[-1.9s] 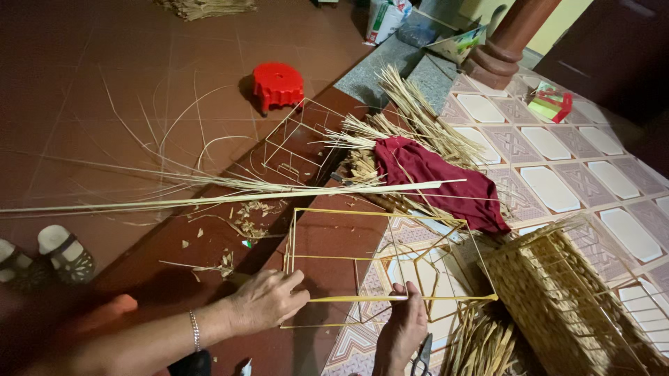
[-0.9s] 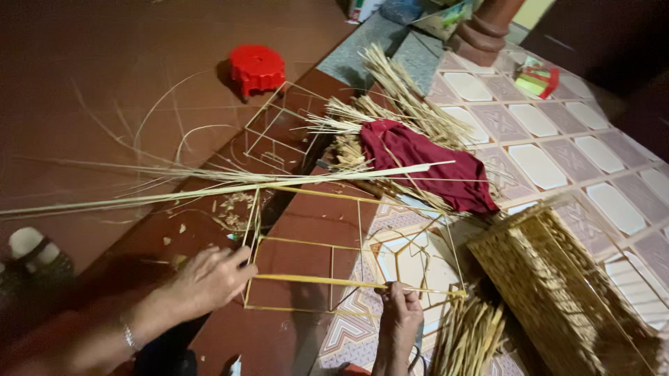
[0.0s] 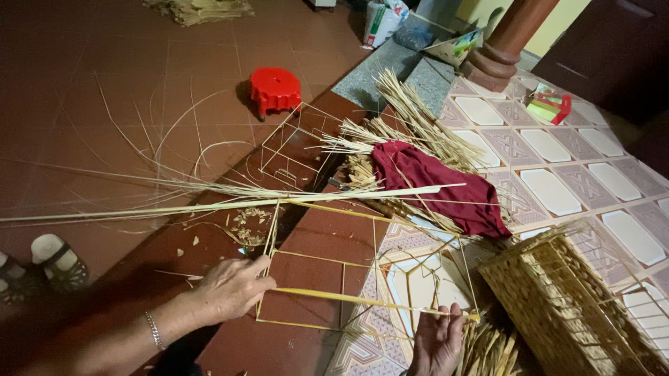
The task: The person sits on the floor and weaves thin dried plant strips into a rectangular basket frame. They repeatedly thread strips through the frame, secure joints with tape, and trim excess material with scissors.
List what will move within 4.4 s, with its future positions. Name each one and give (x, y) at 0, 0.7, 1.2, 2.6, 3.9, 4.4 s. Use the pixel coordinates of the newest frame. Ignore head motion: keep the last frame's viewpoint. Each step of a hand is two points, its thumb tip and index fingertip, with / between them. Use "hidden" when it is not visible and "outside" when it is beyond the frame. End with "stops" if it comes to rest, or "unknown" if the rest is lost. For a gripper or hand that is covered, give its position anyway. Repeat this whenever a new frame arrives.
rectangular wire basket frame with yellow tape: (366, 272) (377, 279) (379, 281) (391, 263) (397, 264) (397, 266)
left hand: (264, 290)/(266, 287) (281, 301)/(270, 303) (283, 308)/(279, 307) (303, 287)/(301, 283) (309, 288)/(301, 287) (310, 289)/(310, 277)
right hand: (462, 321)/(454, 310) (491, 328)/(482, 314) (455, 329)/(478, 325) (406, 300)/(415, 300) (358, 293)/(361, 289) (368, 295)/(364, 289)

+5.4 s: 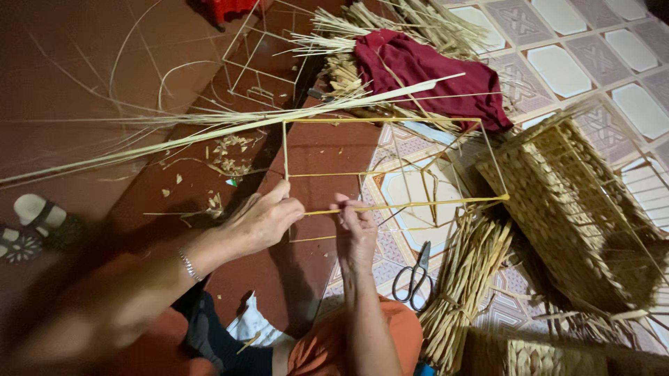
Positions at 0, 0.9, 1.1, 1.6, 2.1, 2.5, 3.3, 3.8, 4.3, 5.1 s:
rectangular wire basket frame with yellow tape: (391, 175) (390, 176) (392, 178) (393, 176) (387, 179) (386, 177) (385, 175) (388, 178) (374, 177) (379, 175)
roll of yellow tape: hidden hidden hidden hidden hidden hidden hidden hidden (274, 218) (277, 238)
left hand: (300, 215)/(300, 214) (304, 217)/(297, 216) (302, 217)/(295, 215) (306, 210)/(299, 210) (307, 212)/(305, 211) (309, 214)/(304, 215) (306, 217)/(295, 217) (306, 214)/(301, 213) (271, 236)/(278, 184) (287, 215)/(285, 214)
right hand: (351, 209)/(349, 204) (395, 203)/(379, 196) (367, 206)/(351, 201) (333, 202)/(318, 190) (320, 205)/(306, 189) (347, 203)/(332, 197) (420, 200)/(408, 196) (331, 209)/(318, 201) (340, 232)/(334, 229) (286, 210)/(301, 212)

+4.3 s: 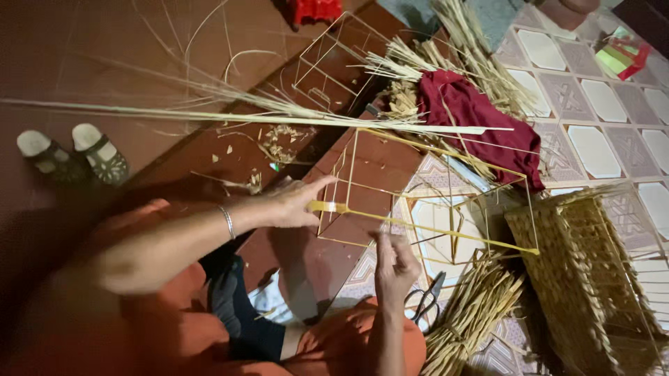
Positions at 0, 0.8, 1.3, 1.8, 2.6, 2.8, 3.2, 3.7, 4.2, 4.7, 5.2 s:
rectangular wire basket frame with yellow tape: (426, 196) (428, 197) (456, 166) (428, 145) (419, 166) (413, 163) (410, 161) (407, 160) (409, 160) (410, 157) (423, 161)
roll of yellow tape: (322, 208) (313, 227) (382, 155) (460, 185) (381, 155) (350, 142) (310, 124) (290, 120) hidden hidden hidden
left hand: (315, 224)/(333, 179) (329, 210)/(326, 208) (358, 158)/(365, 158) (442, 165)/(458, 172) (392, 135)/(381, 145) (369, 137)/(362, 144) (352, 130)/(327, 126) (341, 132)/(303, 100) (338, 120)/(340, 119) (356, 141)/(354, 144) (363, 142)/(360, 147)
right hand: (383, 236)/(377, 232) (339, 203)/(349, 209) (449, 136)/(451, 133) (539, 184)/(525, 190) (495, 209)/(485, 209) (496, 207)/(486, 208) (495, 207)/(485, 209) (496, 207)/(485, 209) (499, 210)/(503, 212) (481, 182)/(490, 178) (465, 184)/(466, 163)

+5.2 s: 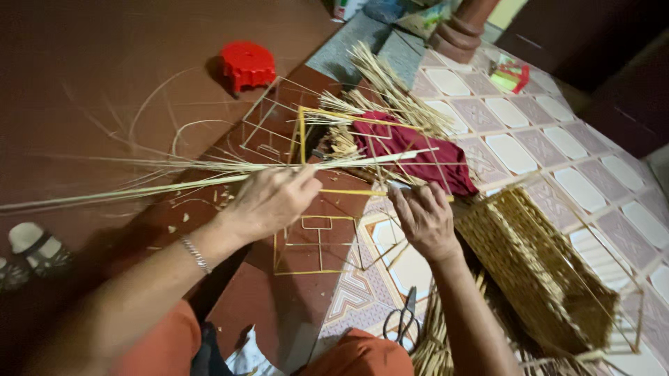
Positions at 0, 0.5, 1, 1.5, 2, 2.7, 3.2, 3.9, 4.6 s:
rectangular wire basket frame with yellow tape: (358, 188) (354, 190) (352, 179) (348, 176) stops
left hand: (304, 182)/(302, 187) (310, 195)/(306, 189) (296, 190)/(291, 187) (289, 188)/(286, 188) (299, 183)/(294, 185) (300, 185)/(293, 186) (293, 187)/(287, 186) (306, 190)/(302, 189) (298, 188)/(292, 185)
right hand: (397, 199)/(392, 182) (439, 192)/(445, 196) (356, 196)/(356, 187) (344, 191)/(356, 187) (354, 195)/(373, 185) (349, 182)/(336, 183) (320, 185)/(314, 184) (345, 191)/(340, 187) (320, 185)/(302, 184)

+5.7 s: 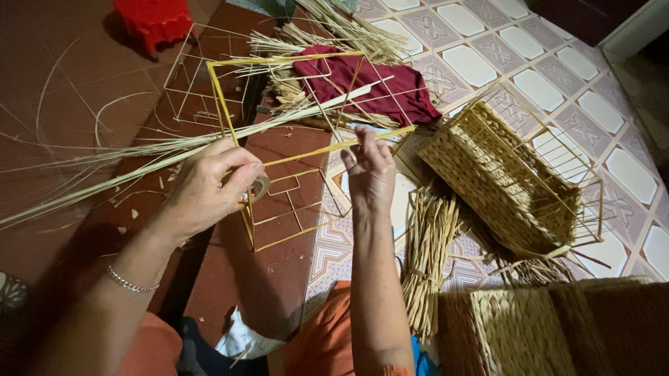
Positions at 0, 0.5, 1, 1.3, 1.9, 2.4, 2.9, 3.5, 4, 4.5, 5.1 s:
rectangular wire basket frame with yellow tape: (303, 144) (315, 140) (313, 157) (313, 154) (307, 136) (302, 137) (303, 137) (307, 138) (307, 138) (295, 133) (269, 143)
roll of yellow tape: (249, 186) (252, 186) (234, 187) (227, 193) (235, 186) (229, 197) (238, 195) (204, 196) (258, 216) (191, 205) (167, 195)
black scissors: (384, 261) (384, 261) (384, 261) (386, 259) (390, 255) (288, 251) (268, 229) (282, 254) (265, 309) (272, 309) (272, 309)
left hand: (260, 170)/(258, 169) (261, 169)/(260, 169) (247, 170)/(244, 145) (223, 175)/(219, 136) (246, 171)/(245, 165) (250, 168)/(250, 167) (255, 173)/(254, 172) (217, 188)/(212, 188) (264, 212)/(262, 209) (212, 195)/(213, 194) (182, 171)/(181, 170)
right hand: (372, 138)/(370, 142) (415, 130)/(406, 134) (406, 178)/(399, 191) (379, 262)/(390, 263) (382, 247)/(394, 239) (334, 255)/(284, 214) (293, 217)/(269, 199) (283, 261)/(284, 241) (273, 309)/(270, 296) (344, 219)/(353, 216) (301, 254)/(302, 249)

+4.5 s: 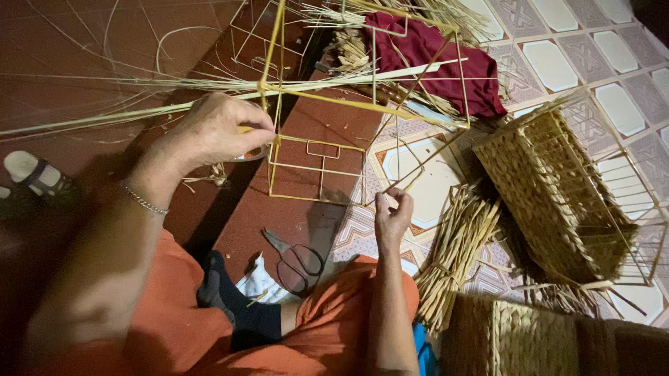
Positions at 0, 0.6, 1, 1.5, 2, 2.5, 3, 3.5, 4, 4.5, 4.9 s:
rectangular wire basket frame with yellow tape: (361, 94) (334, 98) (340, 102) (345, 104) (345, 106) (348, 99) (371, 108) (378, 104) stops
roll of yellow tape: (246, 144) (222, 130) (231, 126) (243, 124) (237, 155) (256, 167) (281, 181) (321, 206) (325, 205) (344, 186) (354, 181)
left hand: (267, 138)/(268, 138) (241, 109)/(239, 108) (253, 108)/(251, 105) (266, 106)/(264, 100) (264, 135)/(261, 134) (349, 221)/(346, 217) (310, 174)/(307, 170) (332, 200)/(334, 194) (337, 213)/(342, 173) (364, 202)/(379, 177) (378, 193)/(387, 166)
right hand: (380, 195)/(390, 195) (331, 220)/(333, 215) (311, 222)/(313, 221) (302, 225)/(306, 224) (306, 231)/(317, 210) (401, 167)/(433, 148) (395, 184)/(396, 172) (351, 209)/(355, 195) (368, 199)/(374, 203) (443, 167)/(444, 174) (444, 156)/(446, 161)

